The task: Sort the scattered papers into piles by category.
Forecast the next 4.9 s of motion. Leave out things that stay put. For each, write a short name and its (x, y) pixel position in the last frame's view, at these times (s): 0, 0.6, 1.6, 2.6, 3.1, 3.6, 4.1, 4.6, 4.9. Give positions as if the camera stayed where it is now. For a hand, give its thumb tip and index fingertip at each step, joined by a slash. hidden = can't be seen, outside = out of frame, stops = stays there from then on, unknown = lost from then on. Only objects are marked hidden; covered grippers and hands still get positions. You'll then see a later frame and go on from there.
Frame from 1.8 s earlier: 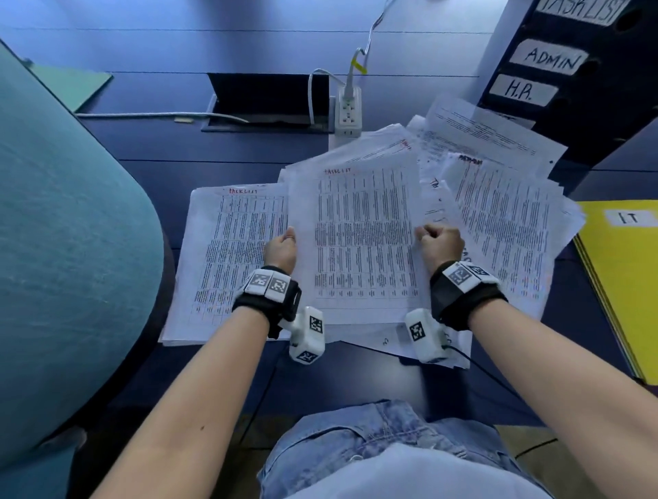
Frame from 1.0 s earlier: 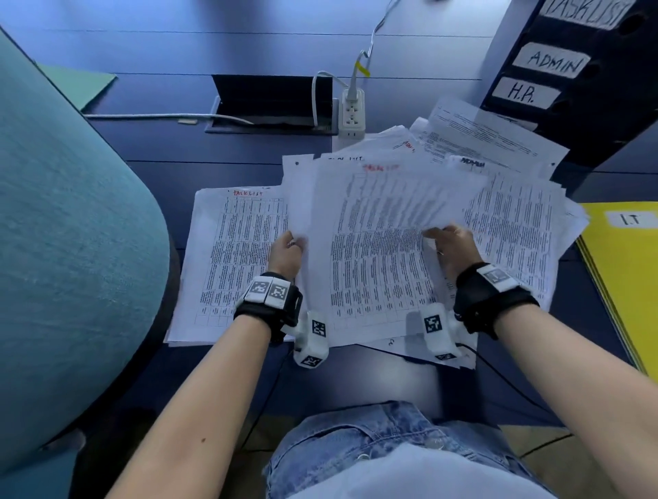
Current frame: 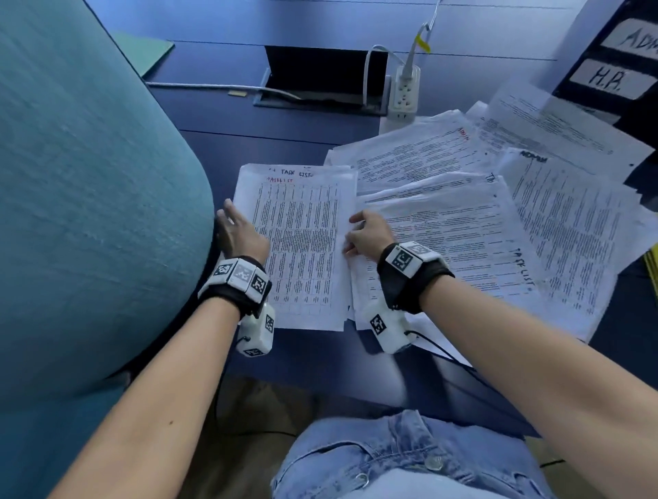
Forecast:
papers headed TASK LIST twice in black: (452, 242) (512, 244) outside outside (648, 303) outside (461, 200) (280, 276) (262, 254)
left hand: (256, 240)/(226, 205) (424, 263)/(402, 209) (435, 231)/(412, 238) (394, 257)/(414, 257) (425, 242)/(398, 221) (407, 141)/(400, 123) (310, 149)/(296, 138) (250, 228)/(240, 210) (271, 235)/(235, 194)
right hand: (351, 235)/(349, 222) (517, 208)/(531, 206) (531, 205)/(550, 201) (531, 254)/(545, 246) (507, 224)/(530, 203) (604, 102)/(641, 108) (445, 170)/(455, 174) (350, 250)/(350, 240) (360, 239)/(363, 228)

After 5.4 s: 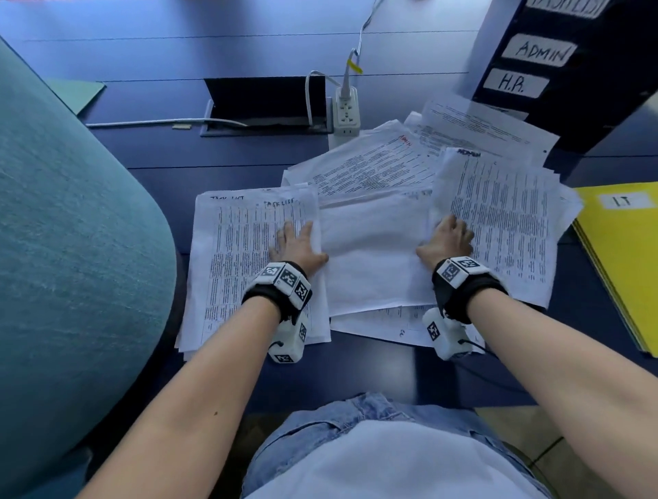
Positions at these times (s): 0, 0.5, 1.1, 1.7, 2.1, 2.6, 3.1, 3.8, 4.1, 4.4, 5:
papers headed ADMIN in black: (501, 224) (354, 217) (362, 231) (368, 218) (378, 151) (294, 148) (258, 258) (249, 275) stops
TASK LIST papers with blank backs: (375, 250) (375, 250) (375, 250) (375, 250) (375, 250) (375, 250) (375, 250) (380, 249) (377, 247) (386, 252) (391, 242)
left hand: (324, 256)/(308, 219) (319, 210)/(320, 228) (294, 210)/(296, 230) (302, 181)/(292, 214) (318, 160)/(309, 143) (240, 144)/(238, 140) (211, 258)/(186, 226) (322, 257)/(303, 227) (322, 258)/(303, 227) (355, 289)/(345, 233) (381, 292)/(374, 241)
right hand: (423, 246)/(446, 225) (325, 262)/(324, 257) (408, 215)/(410, 224) (396, 216)/(401, 204) (398, 155)/(421, 129) (351, 185)/(352, 188) (310, 274)/(314, 259) (414, 227)/(434, 236) (410, 214)/(449, 223) (400, 221)/(445, 234) (409, 208)/(403, 211)

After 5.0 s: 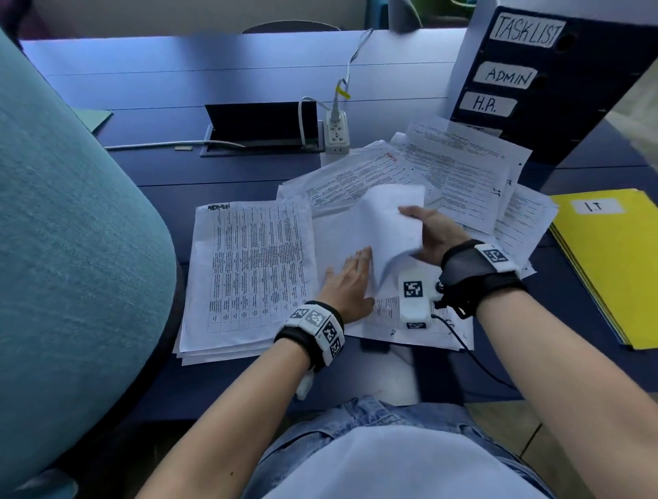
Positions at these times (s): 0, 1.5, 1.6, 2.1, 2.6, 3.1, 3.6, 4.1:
TASK LIST papers with blank backs: (375, 237) (330, 253) (341, 252) (341, 250) (314, 140) (293, 169) (248, 260) (228, 248)
left hand: (372, 294)/(364, 246) (283, 260)/(276, 262) (282, 262)/(277, 267) (290, 247)/(281, 253) (272, 187)/(266, 174) (256, 189)/(242, 182) (203, 247)/(198, 225) (298, 254)/(278, 213)
right hand: (395, 213)/(389, 216) (383, 241)/(392, 250) (402, 235)/(410, 244) (405, 245)/(399, 240) (380, 174)/(385, 167) (358, 184)/(367, 179) (303, 257)/(304, 246) (378, 231)/(396, 220)

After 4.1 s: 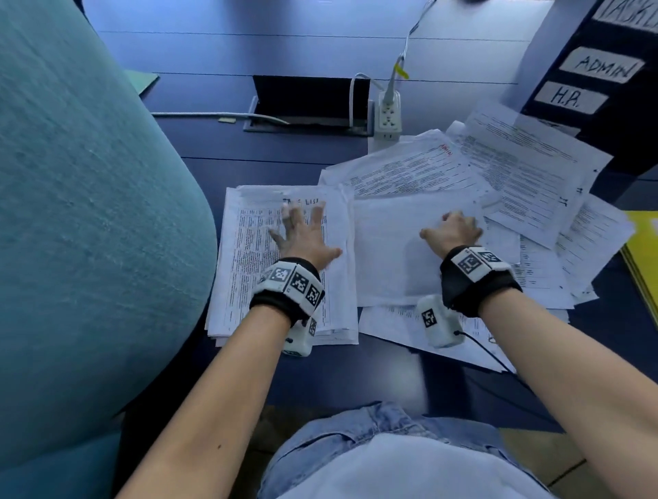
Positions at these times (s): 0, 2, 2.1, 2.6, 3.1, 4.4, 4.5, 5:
single TASK LIST sheet: (411, 247) (356, 216) (355, 216) (343, 219) hidden hidden hidden hidden
papers headed ADMIN in red: (409, 170) (438, 171) (432, 169) (518, 81) (365, 225) (298, 240) (298, 247) (283, 253)
left hand: (339, 248)/(322, 201) (311, 218)/(311, 218) (311, 221)/(308, 224) (299, 223)/(300, 222) (308, 199)/(304, 224) (236, 210)/(237, 182) (242, 218)/(246, 201) (303, 219)/(285, 187)
right hand: (425, 232)/(446, 221) (444, 195)/(453, 199) (431, 206)/(436, 206) (527, 138)/(541, 124) (416, 219)/(410, 215) (339, 243)/(345, 231) (338, 253)/(343, 239) (394, 221)/(402, 206)

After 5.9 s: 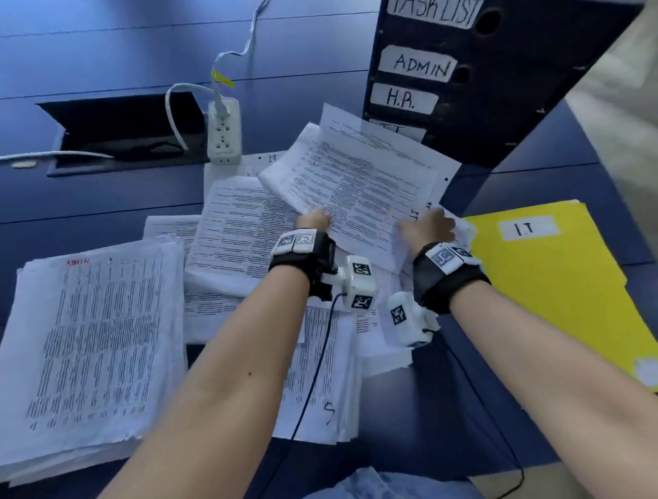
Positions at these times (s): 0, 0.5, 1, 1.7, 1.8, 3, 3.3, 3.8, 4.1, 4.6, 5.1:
papers headed IT: (355, 190) (342, 209) (304, 324) (262, 249) (250, 230) (176, 308) (52, 261) (88, 358) (82, 362) stops
papers headed TASK-LIST in bold: hidden hidden hidden hidden hidden hidden (220, 285) (220, 285) (220, 285) (206, 273) (212, 243)
left hand: (325, 216)/(334, 214) (274, 223)/(257, 229) (230, 235)/(188, 238) (224, 273)/(215, 248) (226, 271)/(211, 244) (170, 272)/(161, 258) outside (25, 326)/outside (152, 316)/(114, 277) (188, 314)/(153, 277) (177, 204)/(182, 188)
right hand: (400, 223)/(427, 216) (400, 212)/(398, 212) (370, 256)/(379, 267) (380, 237)/(414, 232) (367, 233)/(400, 235) (267, 256)/(282, 239) (203, 275)/(222, 286) (155, 355)/(161, 339) (244, 297)/(269, 279) (284, 272)/(269, 277) (283, 179)/(278, 171)

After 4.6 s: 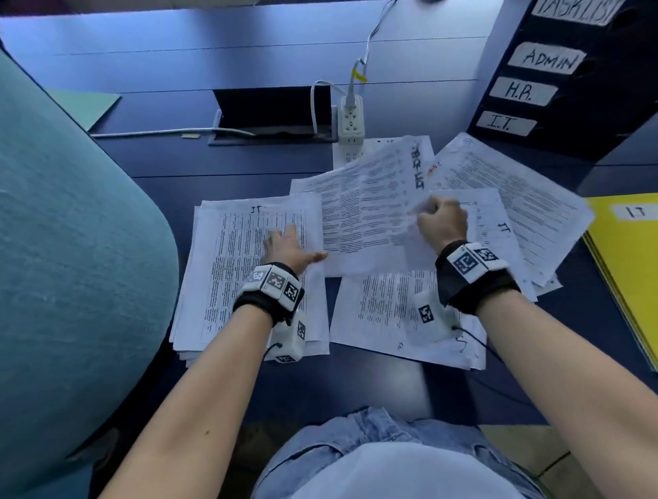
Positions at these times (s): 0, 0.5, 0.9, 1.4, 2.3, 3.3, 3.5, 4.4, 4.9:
papers headed TASK-LIST in bold: (368, 206) (419, 156) (405, 266) (397, 238) (480, 173) (463, 218) (453, 225) (443, 256) (410, 227)
left hand: (328, 252)/(296, 223) (393, 127)/(382, 124) (355, 241)/(347, 238) (378, 229)/(334, 225) (360, 256)/(347, 243) (358, 254)/(353, 252) (369, 249)/(370, 248) (367, 242)/(342, 247) (383, 234)/(359, 247)
right hand: (427, 215)/(416, 217) (496, 101)/(486, 99) (449, 235)/(497, 230) (423, 223)/(428, 210) (490, 199)/(507, 202) (482, 248)/(492, 251) (466, 259)/(470, 265) (476, 271)/(482, 274) (447, 245)/(448, 231)

